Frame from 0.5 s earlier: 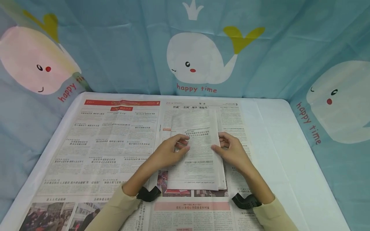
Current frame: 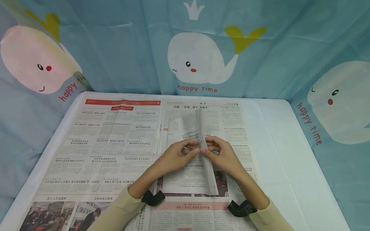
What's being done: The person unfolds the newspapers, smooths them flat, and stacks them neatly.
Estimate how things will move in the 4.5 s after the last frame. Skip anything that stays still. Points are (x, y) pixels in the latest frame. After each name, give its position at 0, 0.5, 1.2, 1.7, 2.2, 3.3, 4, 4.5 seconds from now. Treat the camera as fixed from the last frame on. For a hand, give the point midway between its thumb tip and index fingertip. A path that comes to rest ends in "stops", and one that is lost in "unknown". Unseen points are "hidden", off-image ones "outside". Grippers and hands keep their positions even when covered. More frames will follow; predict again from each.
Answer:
Chinese newspaper: (191, 153) (190, 156) (192, 157) (186, 164) (191, 169) (192, 168) stops
left hand: (196, 148) (194, 149) (182, 154) (148, 159) (138, 162) (137, 152) (138, 154) (140, 160)
right hand: (198, 146) (193, 150) (203, 152) (221, 160) (234, 163) (241, 160) (239, 161) (237, 161)

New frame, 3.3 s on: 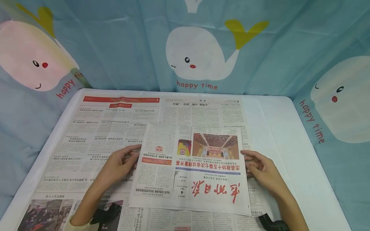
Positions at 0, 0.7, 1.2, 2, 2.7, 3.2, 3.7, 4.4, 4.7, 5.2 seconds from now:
Chinese newspaper: (191, 167) (191, 167) (192, 166) (194, 173) (197, 168) (197, 161) stops
left hand: (135, 151) (136, 153) (139, 159) (143, 162) (138, 157) (138, 143) (144, 139) (147, 147) (147, 148) (147, 151)
right hand: (241, 159) (238, 160) (236, 160) (243, 165) (253, 158) (251, 155) (243, 139) (242, 134) (241, 134) (235, 130)

